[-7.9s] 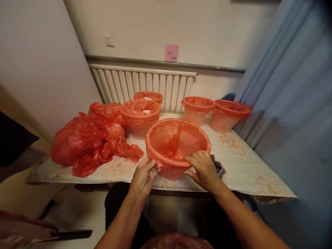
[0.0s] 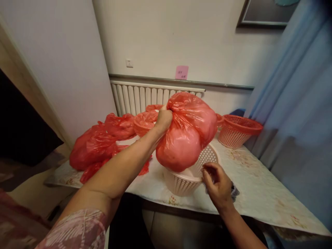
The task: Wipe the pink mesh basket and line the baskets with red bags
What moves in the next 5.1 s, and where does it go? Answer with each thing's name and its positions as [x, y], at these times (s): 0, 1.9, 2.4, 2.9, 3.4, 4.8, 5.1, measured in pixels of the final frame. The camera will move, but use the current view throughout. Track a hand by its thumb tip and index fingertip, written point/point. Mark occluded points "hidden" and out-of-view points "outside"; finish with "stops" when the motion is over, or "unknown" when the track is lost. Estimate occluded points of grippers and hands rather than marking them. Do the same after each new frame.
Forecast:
pink mesh basket: [187, 174] [186, 165] stops
red bag with white contents: hidden [191, 158] [191, 158] [191, 168] [191, 167] [188, 157] [188, 155]
right hand: [204, 170]/[204, 164] [239, 187]/[234, 188] [215, 167]/[212, 159] [217, 157]/[216, 157] [209, 159]/[203, 154] [200, 144]/[202, 146] unknown

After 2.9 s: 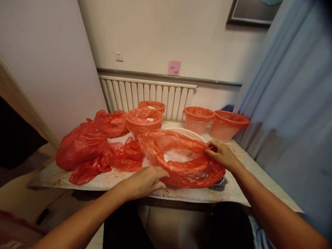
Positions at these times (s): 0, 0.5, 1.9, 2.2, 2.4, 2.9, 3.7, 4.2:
red bag with white contents: [182, 160] [182, 160] [180, 151] [180, 150] [180, 149] [179, 148] [183, 152] [182, 153]
left hand: [165, 180]/[167, 179] [164, 130]/[163, 134] unknown
right hand: [206, 149]/[206, 149] [198, 151]/[193, 147] [192, 138]/[193, 140] unknown

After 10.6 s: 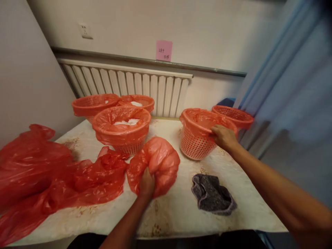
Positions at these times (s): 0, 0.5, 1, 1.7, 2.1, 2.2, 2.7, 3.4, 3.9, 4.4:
filled red plastic bag: [154, 166] [158, 177] [155, 235] stops
pink mesh basket: [203, 136] [225, 172] [207, 208] [210, 219] [217, 221] [219, 219] [212, 207] [211, 218] [209, 225] [209, 225]
empty red plastic bag: [207, 122] [239, 158] [215, 201] [221, 231] [233, 238] [235, 234] [228, 223] [234, 221] [224, 203] [210, 185]
left hand: [152, 171]/[151, 164] [158, 169]/[153, 160] [158, 191]/[161, 188] [153, 208]/[146, 210] [175, 181]/[169, 180] [171, 172]/[166, 172] [188, 202]/[183, 184] [198, 198]/[201, 192] [193, 201]/[195, 192] [163, 171]/[161, 172]
right hand: [212, 134]/[213, 135] [276, 199]/[295, 217] outside outside outside outside outside outside [259, 194]/[256, 170] [258, 169]/[252, 169]

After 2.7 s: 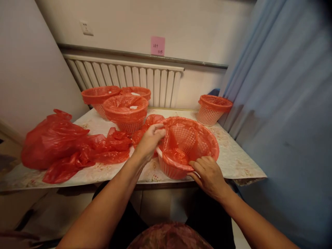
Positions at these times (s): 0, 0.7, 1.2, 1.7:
left hand: [166, 131]/[165, 127] [174, 135]/[176, 132] [171, 137]/[173, 133] [156, 130]/[155, 131]
right hand: [188, 172]/[189, 166] [192, 168]/[191, 170] [209, 135]/[211, 124] [215, 127]/[212, 128]

